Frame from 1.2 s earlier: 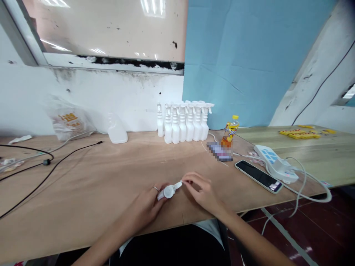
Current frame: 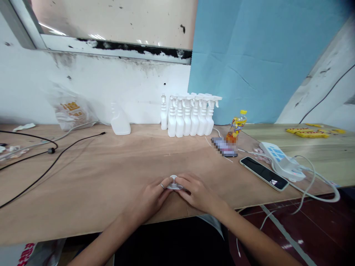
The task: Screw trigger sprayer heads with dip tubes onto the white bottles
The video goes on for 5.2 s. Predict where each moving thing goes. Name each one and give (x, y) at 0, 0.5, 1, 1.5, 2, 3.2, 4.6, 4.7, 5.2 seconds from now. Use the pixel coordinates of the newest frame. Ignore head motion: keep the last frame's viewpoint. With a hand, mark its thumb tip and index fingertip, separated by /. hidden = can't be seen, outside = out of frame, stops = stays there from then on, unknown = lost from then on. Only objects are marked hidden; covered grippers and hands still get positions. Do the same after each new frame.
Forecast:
white trigger sprayer head: (175, 183) (178, 184) (177, 185) (180, 190) (178, 190) (177, 190) (222, 154) (227, 152) (224, 155)
thin white dip tube: hidden hidden (213, 152) (200, 158) (187, 154) (179, 156) (193, 144) (197, 144) (186, 151)
white plastic bottle: (120, 123) (120, 123) (120, 123) (120, 123) (120, 123) (120, 123) (137, 116) (138, 124) (139, 138)
left hand: (171, 190)/(176, 181) (170, 189)/(175, 181) (170, 191)/(175, 175) (176, 196)/(179, 182) (177, 196)/(180, 182) (176, 193)/(179, 187) (139, 127)/(128, 114) (137, 135)/(132, 117) (131, 145)/(136, 128)
right hand: (179, 189)/(172, 183) (183, 187)/(179, 170) (222, 163)/(223, 165) (214, 171)/(212, 171) (177, 178)/(180, 183) (174, 185)/(175, 185) (225, 151)/(226, 148) (231, 151)/(231, 147) (228, 152)/(227, 149)

